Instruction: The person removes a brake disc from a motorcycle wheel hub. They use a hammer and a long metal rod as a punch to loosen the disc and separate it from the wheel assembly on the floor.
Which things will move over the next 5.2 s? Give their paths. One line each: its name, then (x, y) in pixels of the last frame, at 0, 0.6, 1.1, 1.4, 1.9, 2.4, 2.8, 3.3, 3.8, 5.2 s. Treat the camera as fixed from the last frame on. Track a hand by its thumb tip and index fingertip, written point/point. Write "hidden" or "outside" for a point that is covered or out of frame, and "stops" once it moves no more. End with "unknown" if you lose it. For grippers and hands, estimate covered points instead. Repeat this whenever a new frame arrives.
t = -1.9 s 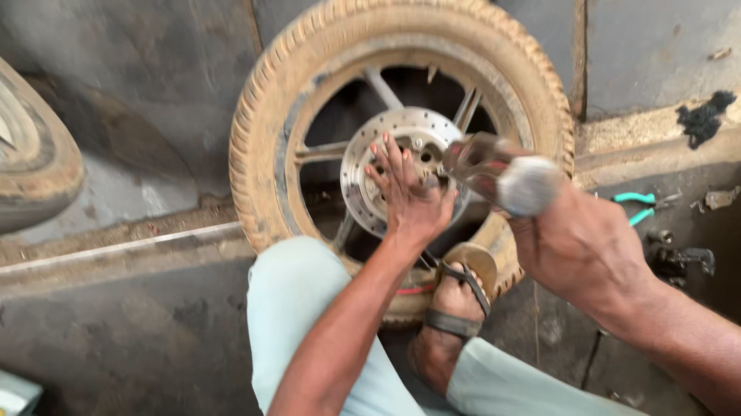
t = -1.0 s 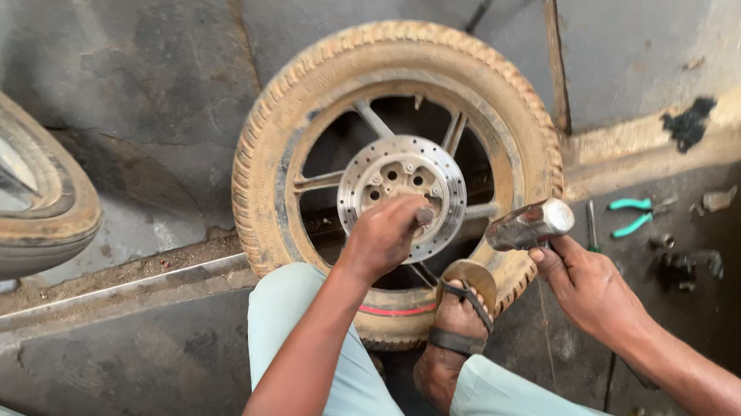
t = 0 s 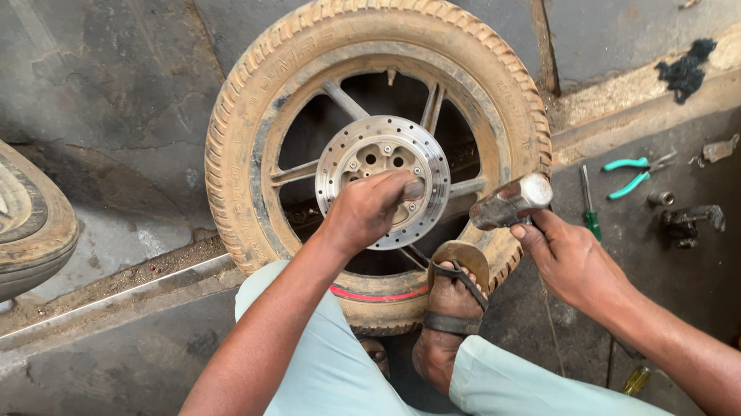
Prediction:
steel-headed hammer: (514, 205) (513, 197) (510, 201) (501, 204) (455, 164) (459, 136) (456, 229) (511, 214) (501, 219) (498, 218)
long metal punch rod: (408, 190) (391, 190) (393, 190) (397, 184) (392, 178) (394, 174) (396, 185) (381, 197) (391, 200) (437, 193)
left hand: (399, 196)/(412, 181) (381, 195)/(394, 176) (385, 191)/(395, 172) (392, 189)/(398, 169) (389, 185)/(394, 169) (385, 189)/(391, 167) (383, 196)/(391, 177) (377, 207)/(385, 187) (383, 202)/(389, 190) (418, 198)/(445, 173)
right hand: (515, 228)/(524, 226) (514, 221)/(527, 221) (512, 224)/(519, 215) (506, 229)/(514, 219) (463, 207)/(492, 199) (441, 192)/(460, 186) (467, 260)/(489, 250) (520, 242)/(537, 245) (504, 240)/(523, 237) (501, 243)/(527, 243)

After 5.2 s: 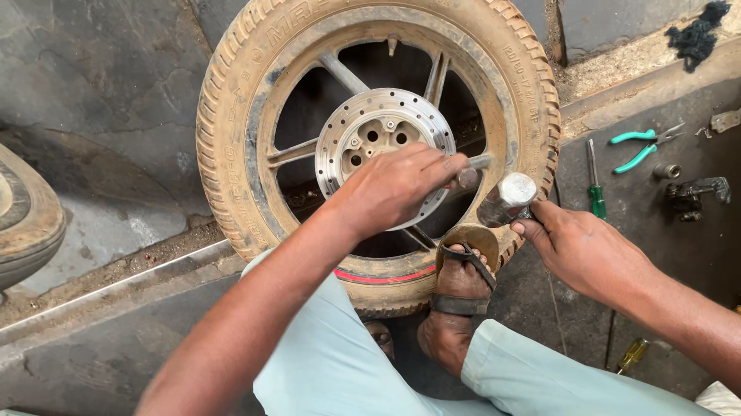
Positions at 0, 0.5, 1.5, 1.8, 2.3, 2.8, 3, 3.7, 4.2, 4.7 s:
steel-headed hammer: (511, 200) (514, 197) (509, 197) (495, 192) (496, 205) (493, 208) (495, 208) (489, 207) (500, 205) (501, 208)
long metal punch rod: (452, 174) (443, 192) (383, 157) (381, 162) (381, 159) (383, 163) (384, 163) (385, 189) (396, 178) (359, 171)
left hand: (431, 180)/(459, 153) (431, 202)/(458, 181) (386, 163)/(383, 144) (379, 170)/(385, 147) (388, 165)/(388, 149) (387, 169)/(382, 153) (387, 168)/(385, 152) (390, 188)/(388, 177) (389, 187)/(393, 168) (369, 173)/(361, 165)
right hand: (514, 225)/(539, 224) (517, 221)/(537, 217) (519, 220)/(537, 219) (507, 218)/(524, 212) (506, 227)/(522, 226) (504, 230)/(523, 228) (507, 228)/(527, 225) (502, 229)/(521, 224) (508, 225)/(529, 220) (511, 232)/(527, 220)

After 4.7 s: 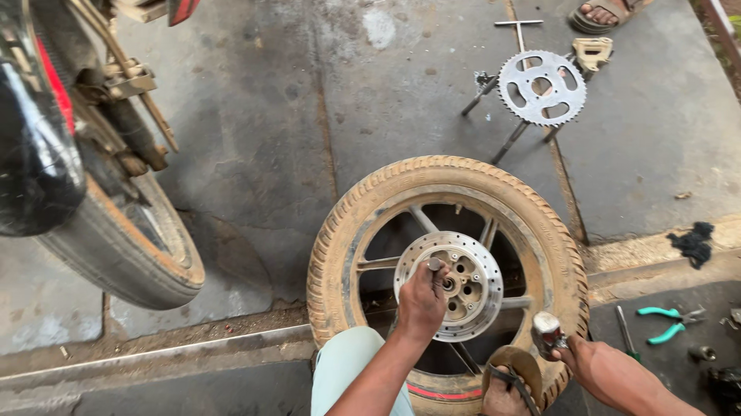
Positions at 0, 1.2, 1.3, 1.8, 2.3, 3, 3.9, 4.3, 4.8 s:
steel-headed hammer: (549, 335) (567, 330) (567, 329) (564, 327) (563, 329) (565, 326) stops
long metal punch rod: (437, 269) (426, 253) (429, 254) (437, 261) (457, 267) (462, 281) (445, 257) (465, 269) (461, 261)
left hand: (444, 272)/(440, 264) (422, 248)/(422, 246) (426, 248)/(424, 247) (441, 258)/(436, 253) (460, 271)/(456, 261) (457, 279)/(460, 271) (452, 257)/(450, 253) (466, 272)/(467, 262) (463, 266)/(468, 259)
right hand: (560, 358)/(575, 351) (575, 346)/(595, 347) (576, 346)/(595, 346) (574, 344)/(594, 345) (574, 344)/(595, 347) (576, 343)/(595, 344) (578, 349)/(597, 351) (577, 346)/(600, 349) (578, 344)/(599, 343)

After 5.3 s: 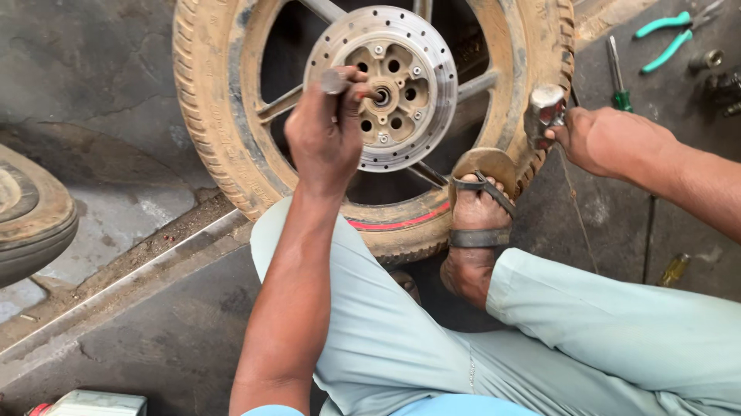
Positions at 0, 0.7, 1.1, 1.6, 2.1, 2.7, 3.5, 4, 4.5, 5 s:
steel-headed hammer: (546, 113) (547, 117) (548, 115) (547, 116) (543, 111) (542, 104) (574, 167) (535, 150) (472, 22) (406, 21)
long metal punch rod: (350, 88) (381, 83) (398, 72) (399, 82) (390, 81) (381, 77) (376, 60) (369, 56) (379, 90) hidden
left hand: (362, 82)/(352, 69) (389, 89)/(393, 70) (407, 81)/(410, 56) (405, 88)/(403, 72) (398, 88)/(390, 71) (388, 87)/(380, 65) (375, 80)/(370, 71) (362, 81)/(361, 64) (378, 104)/(369, 78) (368, 92)/(368, 63)
right hand: (559, 141)/(581, 128) (559, 143)/(582, 133) (561, 145)/(586, 129) (554, 137)/(578, 130) (551, 133)/(576, 127) (548, 125)/(573, 121) (598, 174)/(618, 174) (558, 176)/(577, 156) (502, 66)/(516, 51) (436, 62)/(444, 46)

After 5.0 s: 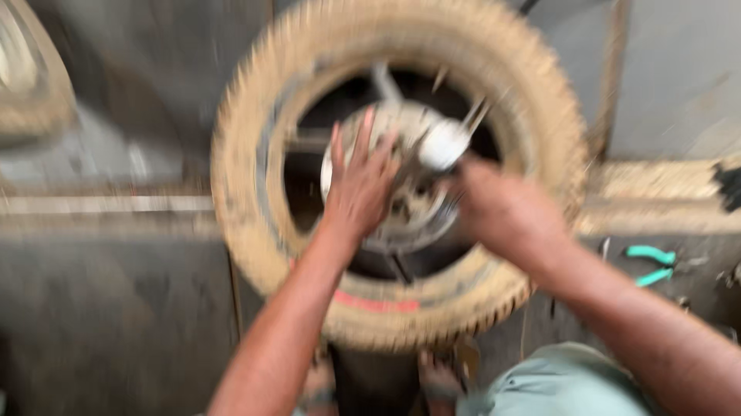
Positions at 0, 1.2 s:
steel-headed hammer: (435, 154) (457, 201)
left hand: (385, 186)/(396, 165) (403, 141)/(410, 129)
right hand: (443, 195)/(457, 186) (456, 216)/(479, 217)

